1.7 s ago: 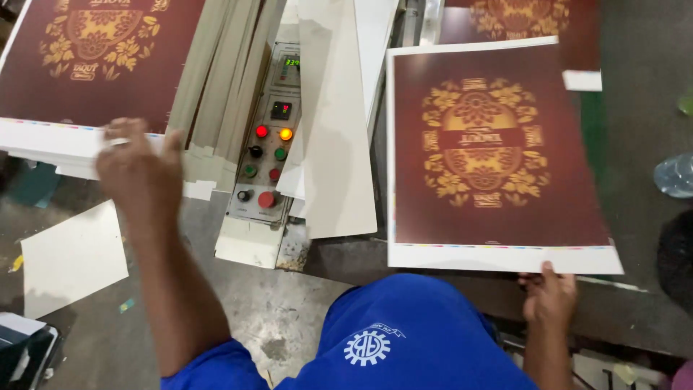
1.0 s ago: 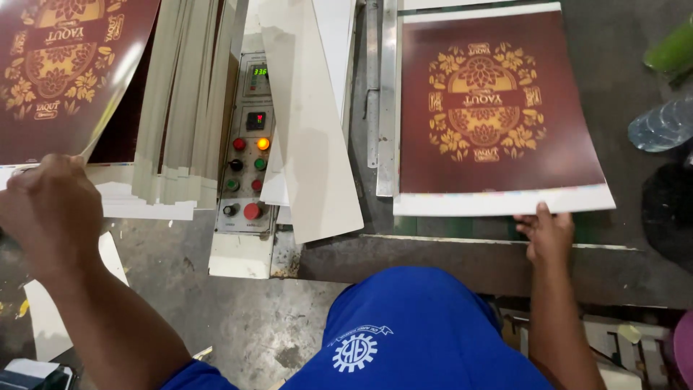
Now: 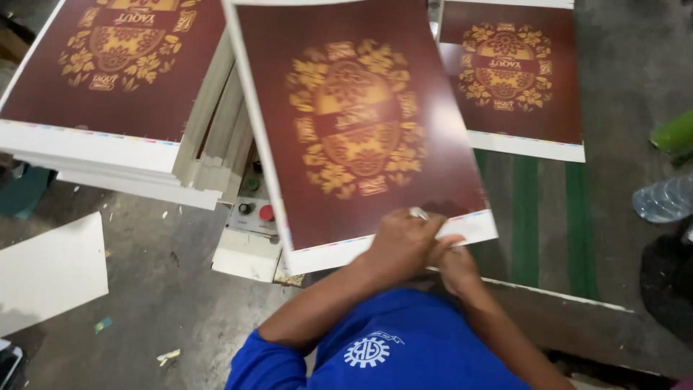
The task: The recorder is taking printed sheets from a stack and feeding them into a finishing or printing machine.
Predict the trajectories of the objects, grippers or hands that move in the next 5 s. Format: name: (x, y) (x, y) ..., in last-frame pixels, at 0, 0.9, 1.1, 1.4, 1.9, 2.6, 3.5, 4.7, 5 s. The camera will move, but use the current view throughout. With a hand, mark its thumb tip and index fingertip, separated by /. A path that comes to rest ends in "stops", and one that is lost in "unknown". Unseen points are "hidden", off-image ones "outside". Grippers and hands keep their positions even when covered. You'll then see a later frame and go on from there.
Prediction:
maroon and gold printed sheet: (355, 125) (517, 191) (512, 171) (510, 137) (515, 18) (515, 18) (515, 18) hidden hidden
maroon and gold printed sheet: (119, 43) (152, 48) (160, 32) (159, 52) (298, 114) (483, 166) (516, 147) (526, 40) (526, 40)
maroon and gold printed sheet: hidden hidden hidden hidden (127, 49) (127, 49) (159, 22) (363, 90) (495, 128)
left hand: (460, 240)/(436, 231) (155, 149)/(140, 163) (116, 138)/(115, 153) (148, 137)/(143, 152) (436, 200)/(421, 211) (185, 142)/(130, 130) (170, 151)/(156, 164) (460, 274)/(455, 241) (274, 188)/(238, 164)
right hand: (428, 240)/(426, 232) (559, 297)/(565, 291) (545, 266)/(549, 261) (548, 224)/(543, 221) (415, 254)/(411, 233) (535, 278)/(538, 273) (551, 233)/(551, 230) (433, 248)/(431, 236) (533, 270)/(535, 262)

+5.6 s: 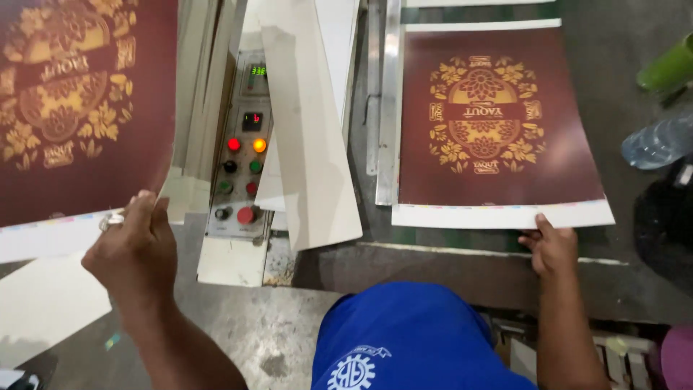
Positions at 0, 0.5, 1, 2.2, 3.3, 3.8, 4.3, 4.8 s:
maroon and gold printed sheet: (491, 121) (446, 32) (446, 32) (446, 32) hidden hidden hidden hidden
maroon and gold printed sheet: (67, 92) (62, 129) (344, 103) (472, 98) outside stops
maroon and gold printed sheet: outside outside outside (19, 44) (328, 90) (493, 147) (479, 104) outside
maroon and gold printed sheet: hidden hidden hidden hidden (37, 67) (37, 67) (47, 54) (96, 115)
left hand: (155, 205)/(149, 203) (223, 232)/(220, 224) (433, 244)/(418, 203) (97, 165)/(89, 181) (383, 218)/(372, 187) (133, 174)/(82, 168) (107, 178)/(99, 203) (380, 186)/(363, 206)
right hand: (540, 216)/(542, 210) (494, 187)/(496, 177) (418, 235)/(416, 221) (530, 186)/(525, 185) (451, 198)/(446, 193) (568, 259)/(568, 253) (540, 191)/(539, 187) (431, 223)/(429, 202)

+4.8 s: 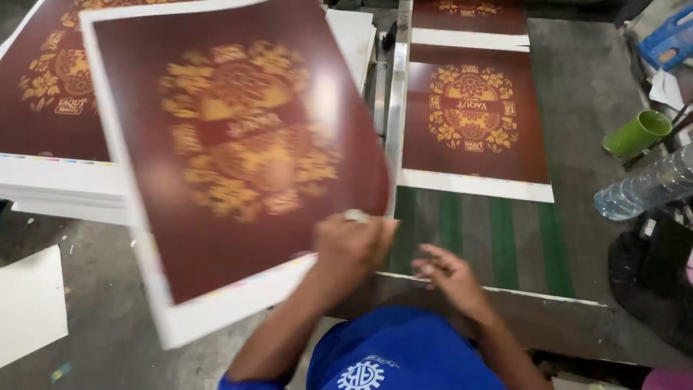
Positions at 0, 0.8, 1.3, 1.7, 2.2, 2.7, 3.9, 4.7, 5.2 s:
maroon and gold printed sheet: (240, 146) (466, 192) (473, 179) (459, 131) (459, 131) (459, 131) (459, 131) hidden hidden
maroon and gold printed sheet: (52, 81) (52, 81) (133, 76) (105, 69) (139, 80) (314, 117) (472, 154) (467, 49) (467, 49)
maroon and gold printed sheet: hidden hidden hidden hidden (73, 218) (73, 218) (162, 94) (324, 121) (482, 181)
left hand: (393, 225)/(376, 241) (171, 184)/(107, 175) (128, 181)/(118, 201) (115, 186)/(104, 204) (183, 155)/(184, 169) (399, 262)/(382, 228) (183, 237)/(180, 227) (441, 268)/(429, 243) (178, 194)/(107, 180)
right hand: (427, 265)/(425, 245) (536, 301)/(538, 291) (528, 289)/(531, 282) (522, 267)/(527, 259) (452, 250)/(448, 237) (420, 240)/(411, 230) (529, 240)/(526, 238) (418, 255)/(413, 242) (538, 299)/(544, 293)

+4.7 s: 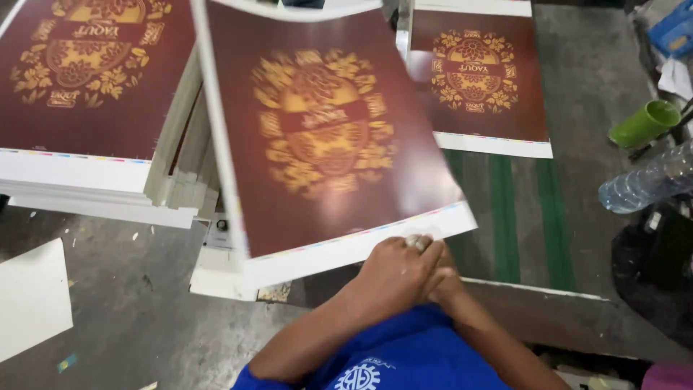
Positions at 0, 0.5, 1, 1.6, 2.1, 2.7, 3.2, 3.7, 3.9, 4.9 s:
maroon and gold printed sheet: (327, 130) (494, 185) (496, 177) (505, 58) (505, 58) (505, 58) (505, 58) (505, 58) hidden hidden
maroon and gold printed sheet: (89, 49) (89, 49) (107, 51) (147, 82) (345, 140) (502, 197) (492, 164) (485, 116) stops
maroon and gold printed sheet: hidden hidden hidden hidden (95, 59) (95, 59) (107, 50) (93, 47) (88, 30) (484, 177)
left hand: (447, 274)/(435, 248) (181, 188)/(109, 174) (123, 177)/(114, 199) (221, 180)/(222, 186) (439, 282)/(429, 255) (143, 180)/(95, 169) (130, 180)/(106, 184) (104, 173)/(99, 182) (89, 146)/(84, 171) (170, 189)/(96, 173)
right hand: (423, 255)/(418, 241) (545, 303)/(551, 296) (529, 284)/(533, 273) (489, 256)/(488, 243) (434, 271)/(437, 243) (556, 310)/(562, 303) (530, 257)/(532, 251) (522, 268)/(528, 256) (509, 263)/(513, 249) (532, 294)/(537, 287)

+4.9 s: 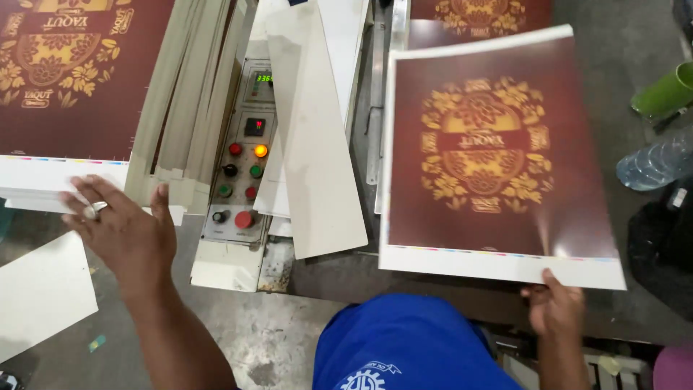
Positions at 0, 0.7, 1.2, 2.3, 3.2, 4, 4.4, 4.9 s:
maroon and gold printed sheet: (489, 154) (500, 115) (518, 45) (518, 45) (518, 45) hidden hidden hidden
maroon and gold printed sheet: (60, 49) (71, 38) (194, 102) (501, 165) (471, 14) stops
maroon and gold printed sheet: hidden hidden (13, 66) (13, 66) (183, 111) (458, 154) (493, 177) (469, 122)
maroon and gold printed sheet: hidden hidden hidden hidden (9, 67) (9, 67) (9, 67) (48, 70)
left hand: (162, 189)/(85, 180) (109, 165)/(96, 182) (347, 191)/(334, 210) (128, 173)/(111, 171) (340, 201)/(332, 219) (183, 174)/(111, 158) (132, 179)/(110, 177) (93, 173)/(91, 184)
right hand: (546, 270)/(551, 263) (542, 192)/(540, 189) (437, 227)/(433, 210) (566, 278)/(573, 269) (449, 237)/(444, 221) (529, 260)/(532, 252) (559, 287)/(563, 280) (519, 215)/(519, 209)

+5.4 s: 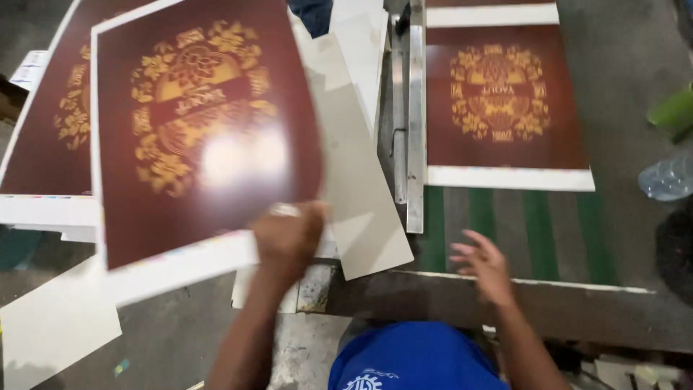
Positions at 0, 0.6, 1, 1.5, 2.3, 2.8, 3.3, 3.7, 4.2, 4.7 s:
maroon and gold printed sheet: (204, 125) (432, 137) (526, 187) (510, 151) (571, 69) (571, 69) (571, 69) (571, 69) hidden hidden
maroon and gold printed sheet: (56, 114) (56, 114) (56, 114) (115, 73) (233, 117) (431, 145) (524, 185) (505, 138) (512, 90) (512, 90)
maroon and gold printed sheet: hidden hidden hidden hidden (116, 67) (116, 67) (116, 67) (108, 74) (270, 116) (457, 131)
left hand: (318, 211)/(313, 216) (351, 221)/(351, 206) (194, 198)/(144, 192) (142, 202)/(138, 216) (334, 188)/(325, 191) (328, 213)/(325, 187) (169, 194)/(150, 184) (136, 186)/(135, 194) (408, 224)/(405, 232) (309, 204)/(309, 183)
right hand: (466, 249)/(467, 232) (492, 253)/(491, 247) (590, 301)/(598, 288) (562, 248)/(563, 241) (417, 250)/(412, 221) (503, 240)/(504, 230) (580, 285)/(590, 276) (553, 224)/(550, 221) (445, 258)/(444, 228) (523, 248)/(524, 243)

